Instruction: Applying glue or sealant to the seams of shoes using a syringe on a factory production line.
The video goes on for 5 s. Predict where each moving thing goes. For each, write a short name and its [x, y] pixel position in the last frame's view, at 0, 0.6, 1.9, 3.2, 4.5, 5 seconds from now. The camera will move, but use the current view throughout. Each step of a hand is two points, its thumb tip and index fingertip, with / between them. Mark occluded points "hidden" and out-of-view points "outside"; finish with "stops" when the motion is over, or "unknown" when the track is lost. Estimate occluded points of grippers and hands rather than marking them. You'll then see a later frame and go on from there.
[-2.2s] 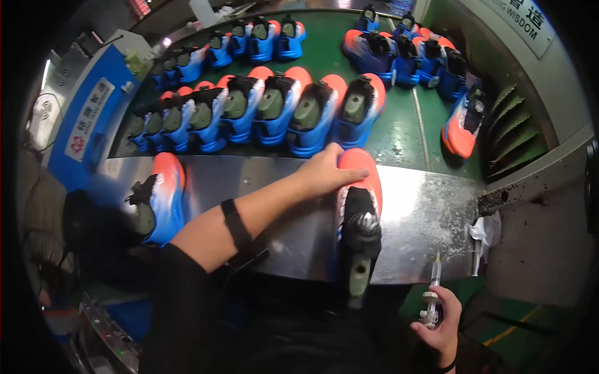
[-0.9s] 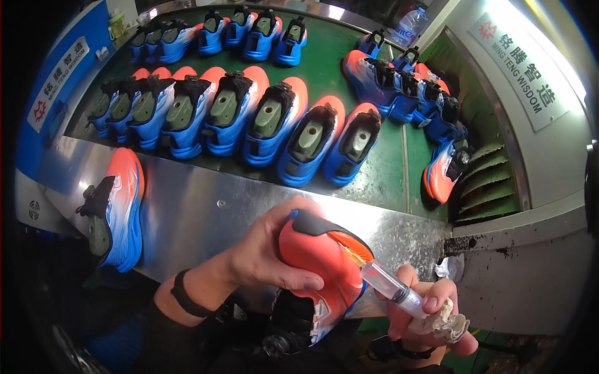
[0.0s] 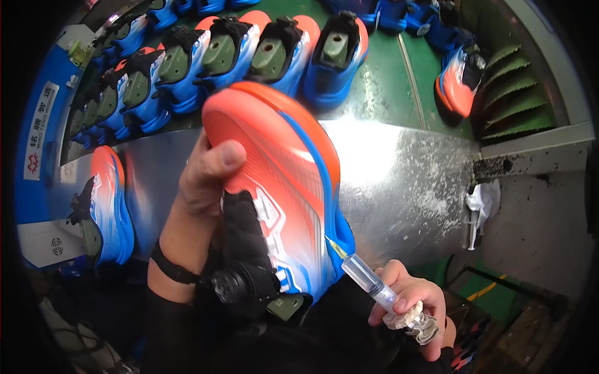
clear syringe with yellow needle: [371, 282] [371, 278] [389, 332] [384, 309] [430, 204] [441, 201]
coral and blue sneaker: [276, 196] [257, 218] [293, 237] [337, 211] [445, 77] [445, 77]
coral and blue sneaker: [335, 58] [335, 58] [335, 58] [335, 58] [335, 58] [352, 61]
left hand: [233, 155]/[263, 114] [183, 163]/[194, 147] [314, 307]/[340, 279] [370, 261]/[388, 243] [419, 93]/[415, 101] [346, 71]/[346, 100]
right hand: [437, 359]/[396, 307] [419, 348]/[387, 298] outside/[392, 367] [360, 345]/[367, 332] [395, 255]/[427, 223] [398, 245]/[432, 217]

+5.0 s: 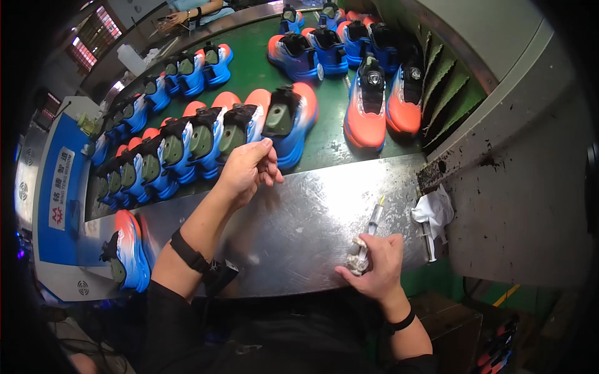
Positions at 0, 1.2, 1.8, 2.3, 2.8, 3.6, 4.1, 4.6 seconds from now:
clear syringe with yellow needle: [373, 222] [359, 269] [216, 254] [213, 247] [242, 250] [285, 285] [292, 285] [271, 272]
coral and blue sneaker: [287, 123] [267, 229] [214, 251] [211, 252] [208, 246] [223, 235] [223, 253] [221, 253]
left hand: [264, 142]/[269, 162] [228, 195]/[240, 166] [201, 264]/[202, 209] [206, 267]/[203, 212] [194, 248]/[201, 198] [182, 202]/[197, 181] [165, 225]/[174, 214] [180, 279]/[188, 263]
right hand: [341, 266]/[362, 237] [352, 338]/[364, 282] [246, 338]/[200, 266] [228, 322]/[207, 260] [288, 335]/[247, 267] [332, 346]/[296, 300] [319, 352]/[297, 303] [277, 339]/[269, 292]

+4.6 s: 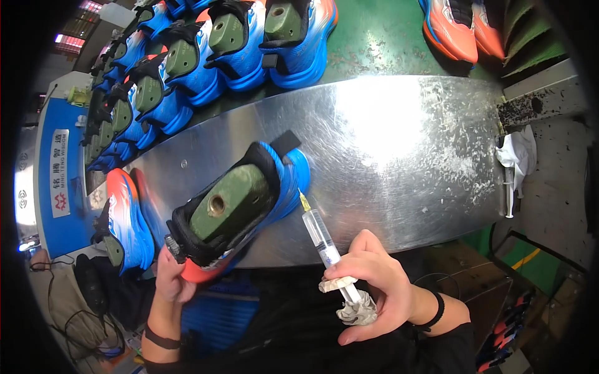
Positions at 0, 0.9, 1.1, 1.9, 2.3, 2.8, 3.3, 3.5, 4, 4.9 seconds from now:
clear syringe with yellow needle: [323, 239] [398, 331] [417, 325] [399, 296] [446, 255] [455, 177] [456, 174] [457, 172] [462, 169] [448, 229]
coral and blue sneaker: [239, 208] [280, 206] [296, 204] [314, 171] [266, 209] [384, 52] [431, 18] stops
coral and blue sneaker: [298, 37] [298, 37] [298, 37] [298, 37] [298, 37] [298, 37] [298, 37] [311, 33] [281, 142] [328, 158]
left hand: [185, 255]/[195, 227] [316, 288]/[344, 252] [341, 272]/[371, 249] [361, 234]/[394, 206] [284, 296]/[316, 243] [345, 111]/[339, 83] [364, 59]/[367, 70] [272, 49]/[301, 75] [228, 232]/[232, 261] [249, 117]/[269, 65]
right hand: [335, 339]/[325, 275] outside outside [368, 346]/[377, 329] [400, 312]/[422, 292] [419, 225]/[450, 187] [419, 231]/[448, 193] [417, 230]/[448, 191] [419, 222]/[453, 186] [425, 346]/[452, 260]

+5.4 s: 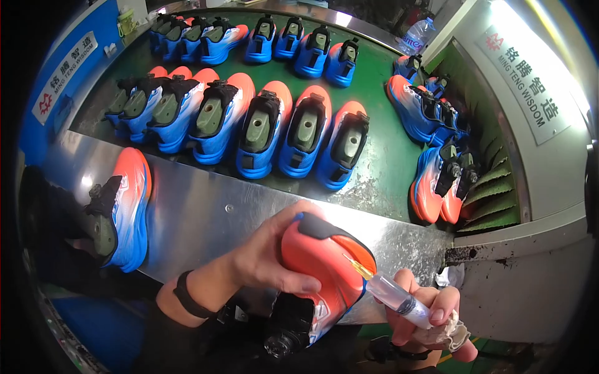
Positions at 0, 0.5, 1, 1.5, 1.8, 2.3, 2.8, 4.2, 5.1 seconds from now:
clear syringe with yellow needle: [400, 300] [394, 290] [388, 295] [361, 319] [357, 323] [345, 313] [334, 300] [380, 351] [361, 343]
coral and blue sneaker: [320, 280] [319, 283] [311, 266] [296, 249] [279, 257] [248, 260] [264, 264] [332, 275] [341, 265]
left hand: [314, 296]/[327, 225] [316, 301]/[329, 227] [308, 266]/[318, 201] [286, 211]/[304, 184] [267, 201]/[284, 181] [203, 229]/[206, 210] [215, 306]/[221, 275] [351, 309]/[364, 300] [360, 302]/[371, 292]
right hand: [474, 352]/[440, 321] [475, 347]/[430, 311] [449, 352]/[414, 314] [414, 368]/[380, 335] [403, 371]/[373, 338] outside/[351, 329] [331, 368]/[337, 320] outside/[374, 371] [335, 372]/[351, 357]

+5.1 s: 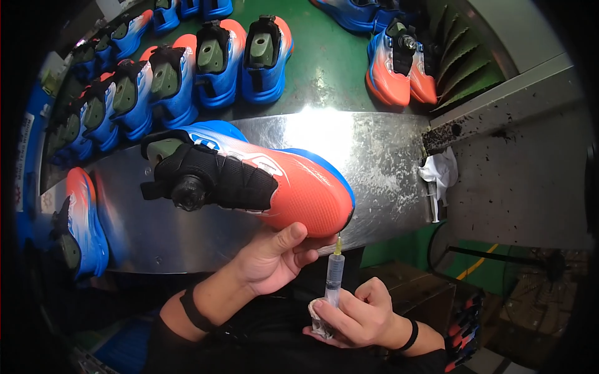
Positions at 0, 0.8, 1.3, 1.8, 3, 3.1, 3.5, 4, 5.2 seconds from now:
clear syringe with yellow needle: [333, 280] [385, 184] [384, 187] [385, 182] [359, 228] [342, 228] [217, 209] [220, 197] [290, 263]
coral and blue sneaker: [253, 182] [293, 131] [369, 61] stops
coral and blue sneaker: [265, 59] [265, 59] [265, 59] [264, 61] [234, 191] [223, 192] [236, 217] [233, 216] [194, 208]
left hand: [297, 225]/[319, 208] [244, 210]/[242, 162] [326, 83]/[322, 89] [253, 73]/[254, 90] [171, 153]/[190, 100] [159, 170]/[176, 107] [172, 236]/[168, 144] [164, 232]/[167, 140] [125, 152]/[147, 125]
right hand: [315, 324]/[319, 303] [355, 228]/[379, 196] [355, 231]/[379, 197] [353, 226]/[378, 195] [382, 342]/[369, 253] [407, 352]/[369, 256] [429, 364]/[226, 241] [438, 345]/[244, 232] [367, 336]/[312, 284]

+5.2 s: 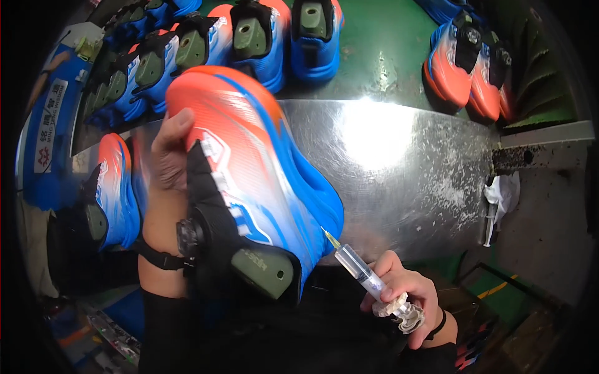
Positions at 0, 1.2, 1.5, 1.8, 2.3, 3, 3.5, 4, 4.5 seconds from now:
clear syringe with yellow needle: [361, 272] [323, 264] [372, 297] [413, 315] [414, 306] [391, 288] [452, 209] [444, 205] [452, 206]
coral and blue sneaker: [251, 187] [263, 206] [278, 210] [306, 200] [332, 194] [334, 174] [282, 215] [444, 51] [444, 54]
left hand: [180, 123]/[209, 93] [239, 293]/[254, 239] [297, 290]/[322, 245] [345, 267]/[372, 250] [370, 243]/[391, 227] [375, 226]/[397, 208] [242, 296]/[248, 233] [420, 74]/[407, 69] [332, 48]/[350, 68]
right hand: [416, 354]/[381, 297] [338, 358]/[327, 294] outside/[375, 336] outside/[405, 358] outside/[399, 343] [362, 325]/[373, 311] [408, 249]/[442, 223] [408, 244]/[438, 217] [410, 242]/[441, 216]

